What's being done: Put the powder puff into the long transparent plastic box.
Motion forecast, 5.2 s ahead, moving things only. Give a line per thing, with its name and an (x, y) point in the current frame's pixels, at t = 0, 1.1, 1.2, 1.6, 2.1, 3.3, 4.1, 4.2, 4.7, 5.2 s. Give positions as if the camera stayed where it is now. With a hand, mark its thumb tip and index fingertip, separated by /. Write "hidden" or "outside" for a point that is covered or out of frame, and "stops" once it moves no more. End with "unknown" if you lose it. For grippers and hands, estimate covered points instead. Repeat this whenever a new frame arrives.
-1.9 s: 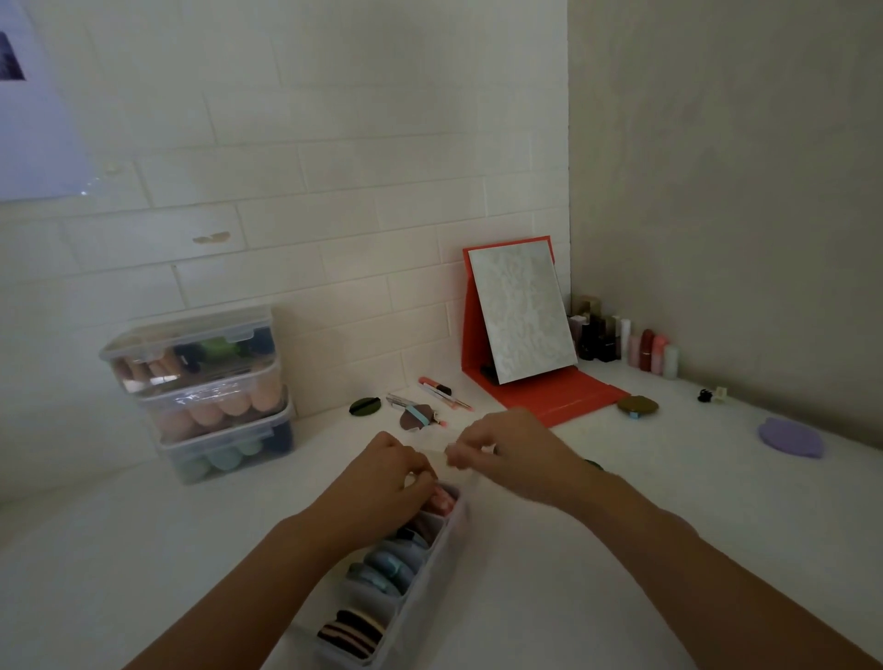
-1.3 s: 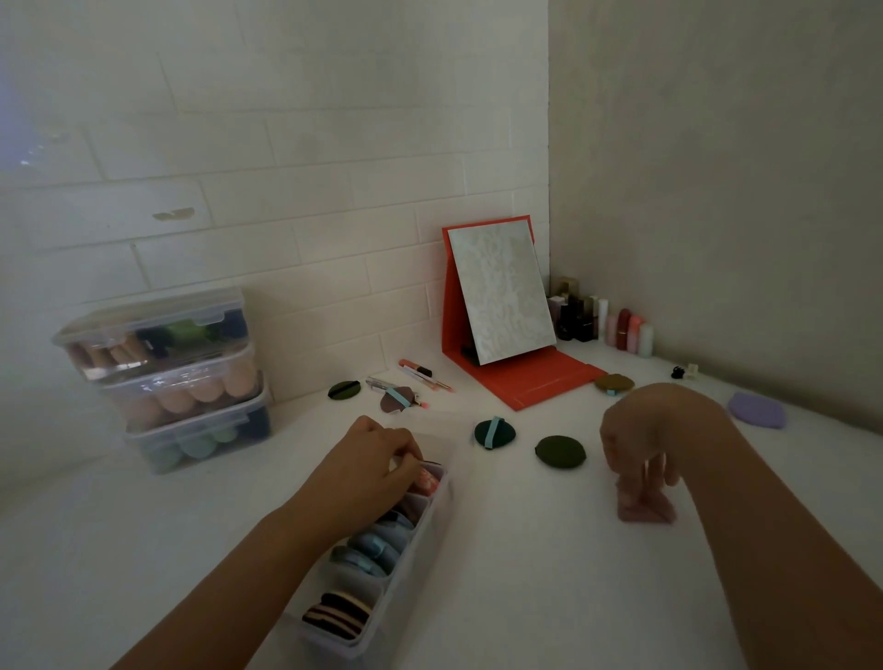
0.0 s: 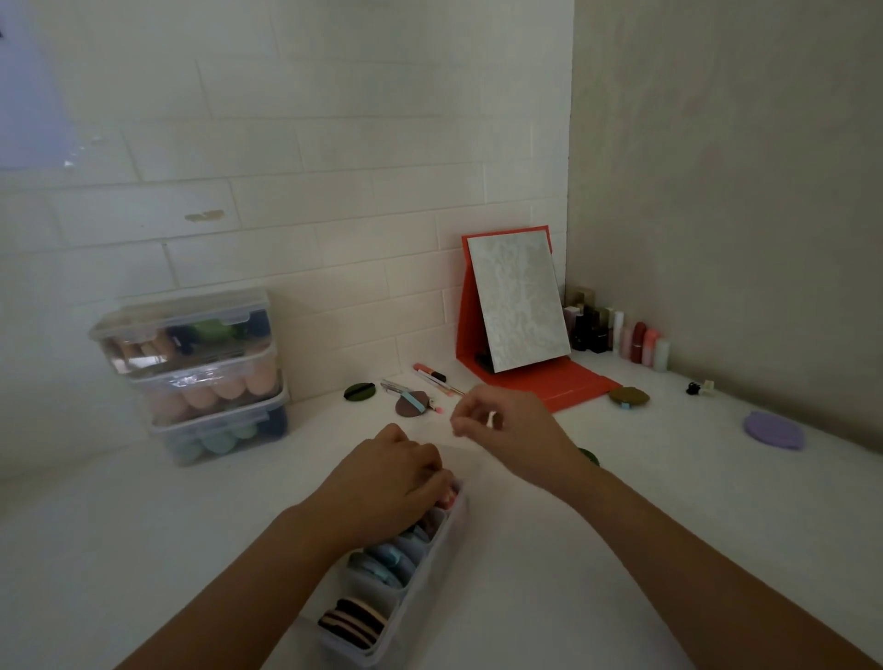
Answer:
long transparent plastic box with yellow handle: (390, 560) (343, 506) (342, 506) (341, 508) (339, 507) (389, 503) stops
brown powder puff with blue ribbon: (413, 403) (410, 406) (410, 403) (371, 380) (376, 442) hidden hidden hidden hidden hidden
mustard powder puff with blue ribbon: (629, 397) (629, 397) (629, 397) (629, 397) (629, 397) hidden (422, 410) (421, 413) hidden hidden
left hand: (454, 461)/(451, 464) (384, 440)/(371, 443) (384, 441)/(370, 445) (381, 441)/(370, 441) (379, 443)/(375, 442) (430, 438)/(429, 438) (433, 433)/(433, 429) (435, 434)/(433, 430) (433, 437)/(428, 431) (434, 437)/(428, 438)
right hand: (452, 422)/(448, 422) (411, 397)/(407, 376) (409, 397)/(404, 371) (363, 364)/(357, 353) (368, 419)/(362, 425) (624, 386)/(620, 393) (415, 390)/(413, 391) (413, 395)/(412, 394) (423, 415)/(421, 420) (427, 418)/(427, 422)

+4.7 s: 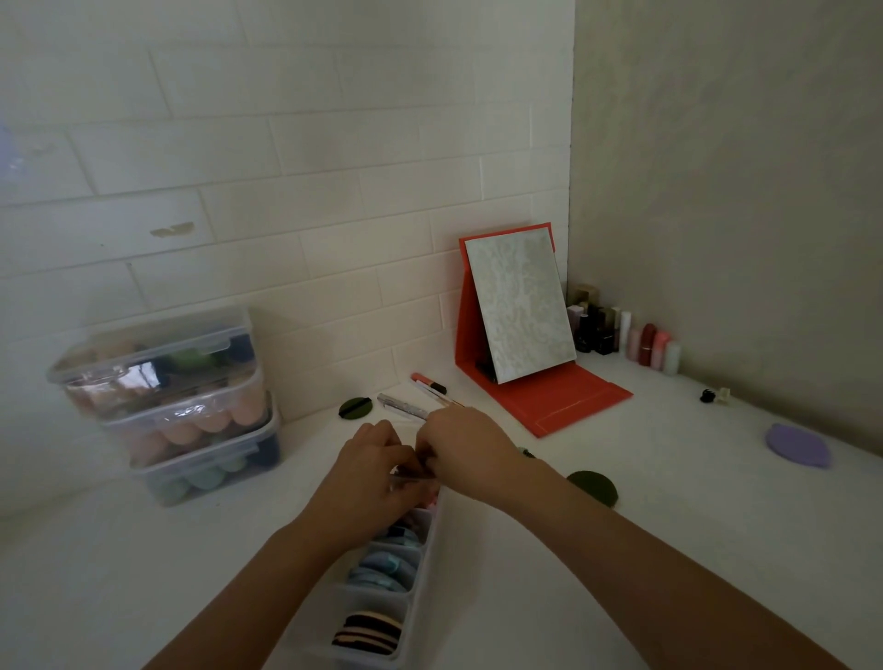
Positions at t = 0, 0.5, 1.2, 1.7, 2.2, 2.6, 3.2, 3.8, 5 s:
long transparent plastic box with yellow handle: (393, 551) (394, 552) (351, 568) (327, 549) (324, 552) (368, 580) (422, 580) stops
green powder puff with black ribbon: (356, 407) (356, 407) (356, 407) (354, 407) (358, 404) (416, 430) (464, 468) hidden hidden
dark teal powder puff with blue ribbon: (527, 455) (527, 455) (527, 455) (527, 455) (527, 455) (527, 455) (527, 455) (527, 455) (471, 438)
left hand: (439, 475)/(433, 464) (440, 479)/(433, 473) (397, 496)/(399, 450) (358, 497)/(385, 450) (367, 496)/(386, 451) (417, 486)/(435, 469) (469, 483)/(460, 442) (470, 477)/(477, 473) (448, 449)/(462, 457)
right hand: (427, 447)/(424, 450) (430, 448)/(431, 451) (403, 413)/(400, 392) (348, 412)/(349, 391) (356, 397)/(350, 386) (406, 421)/(400, 404) (459, 461)/(460, 446) (515, 417)/(508, 415) (475, 424)/(474, 413)

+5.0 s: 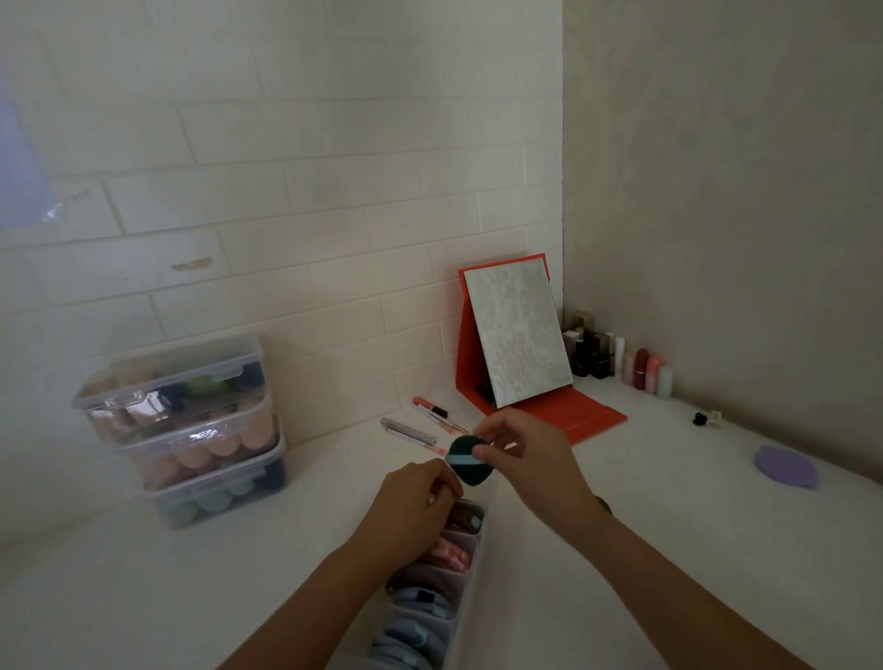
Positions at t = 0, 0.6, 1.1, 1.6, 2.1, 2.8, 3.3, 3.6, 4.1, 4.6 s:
long transparent plastic box with yellow handle: (425, 597) (425, 596) (427, 595) (427, 595) (427, 594) (429, 597) (471, 588) (495, 572) stops
dark teal powder puff with blue ribbon: (469, 460) (472, 491) hidden hidden hidden hidden hidden hidden hidden hidden
olive green powder puff: (602, 507) (602, 507) (587, 511) (579, 459) (475, 461) (473, 493) hidden hidden hidden hidden
purple powder puff: (786, 466) (786, 466) (786, 466) (786, 466) (786, 466) (786, 466) (786, 466) (745, 448) (677, 419) (542, 445)
left hand: (448, 471)/(462, 479) (456, 476)/(466, 488) (460, 477)/(471, 478) (482, 492)/(490, 496) (474, 490)/(487, 495) (472, 491)/(476, 471) (532, 491)/(524, 486) (559, 484)/(550, 482) (554, 488)/(537, 502) (557, 488)/(536, 501)
right hand: (473, 447)/(472, 436) (460, 468)/(445, 450) (558, 526)/(569, 488) (578, 439)/(570, 440) (472, 446)/(471, 432) (465, 482)/(459, 476) (606, 415)/(602, 420) (725, 453)/(763, 439) (687, 409)/(677, 414) (546, 421)/(537, 426)

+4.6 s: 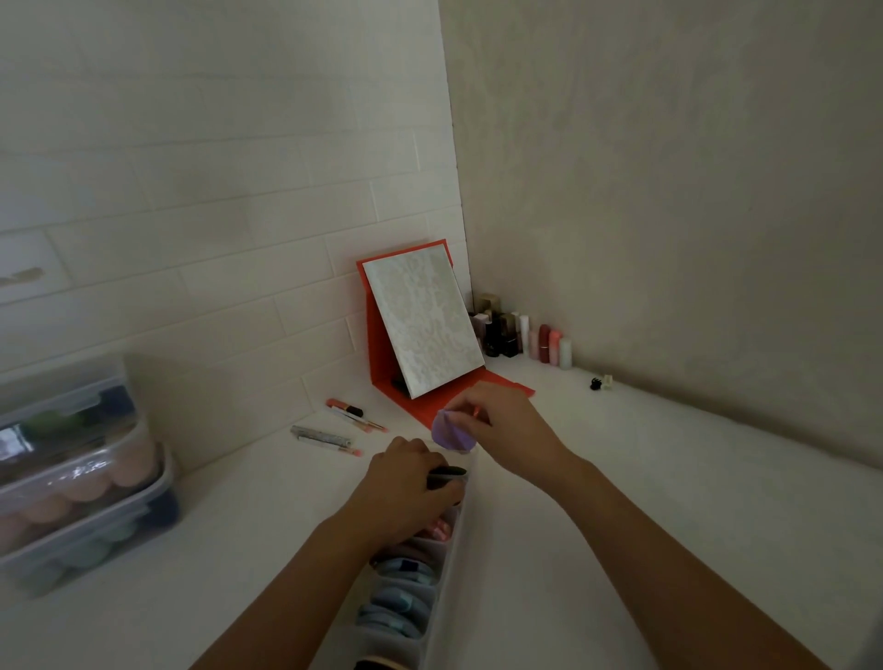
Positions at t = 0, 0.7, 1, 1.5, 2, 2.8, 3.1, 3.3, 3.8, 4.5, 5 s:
long transparent plastic box with yellow handle: (407, 566) (408, 567) (408, 567) (409, 566) (408, 565) (415, 572) (414, 573) (414, 570) (406, 573) (325, 568) (315, 566)
purple powder puff: (453, 431) (446, 444) (450, 455) hidden hidden hidden hidden hidden hidden (406, 470) hidden
left hand: (465, 472)/(447, 488) (462, 472)/(450, 483) (460, 459)/(445, 464) (442, 448)/(429, 466) (441, 444)/(440, 451) (454, 456)/(442, 469) (448, 447)/(442, 459) (442, 455)/(450, 456) (341, 498)/(301, 519) (289, 423)/(304, 415) (321, 588)/(279, 485)
right hand: (449, 407)/(442, 413) (441, 424)/(441, 426) (438, 445)/(440, 442) (436, 442)/(438, 456) (428, 453)/(430, 440) (461, 442)/(467, 452) (463, 441)/(443, 438) (492, 505)/(448, 442) (464, 517)/(426, 457) (409, 505)/(429, 458) (386, 560)/(354, 457)

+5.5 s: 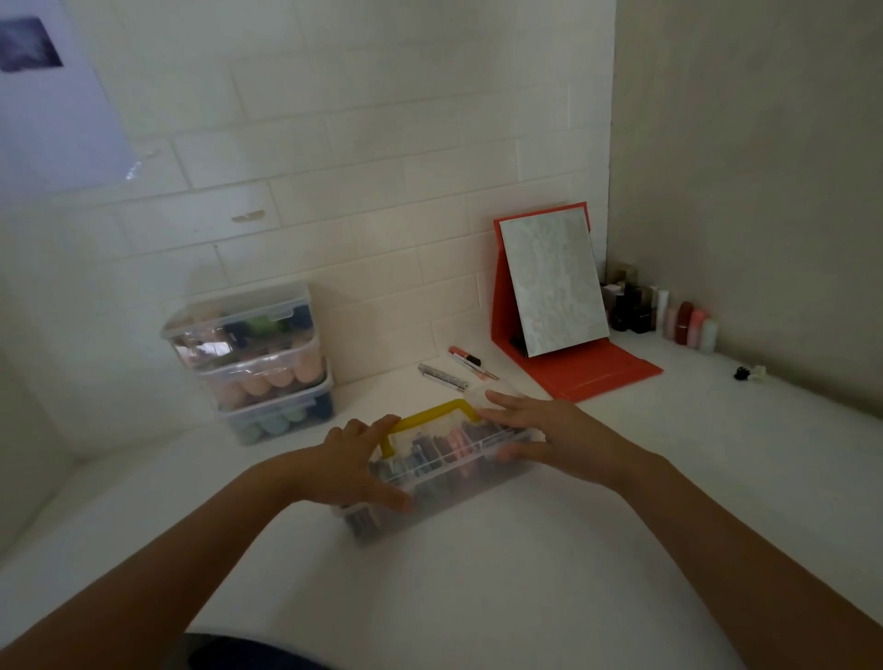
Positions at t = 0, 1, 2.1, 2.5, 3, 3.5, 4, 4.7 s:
long transparent plastic box with yellow handle: (432, 470) (328, 508) (59, 538) (81, 487) (103, 434) (110, 428) stops
clear lidded container of assorted puffs: (240, 326) (240, 326) (240, 326) (240, 326) (240, 326) (240, 326) (247, 318) (97, 353)
left hand: (422, 503)/(401, 413) (362, 515)/(357, 439) (112, 520)/(117, 473) (132, 469)/(129, 429) (135, 433)/(147, 402) (144, 344)/(133, 315) (224, 314)/(232, 304) (60, 350)/(68, 347)
right hand: (496, 449)/(471, 405) (409, 491)/(411, 448) (324, 519)/(333, 482) (306, 478)/(336, 439) (293, 412)/(319, 382) (288, 411)/(318, 367) (272, 403)/(313, 371) (293, 409)/(309, 379)

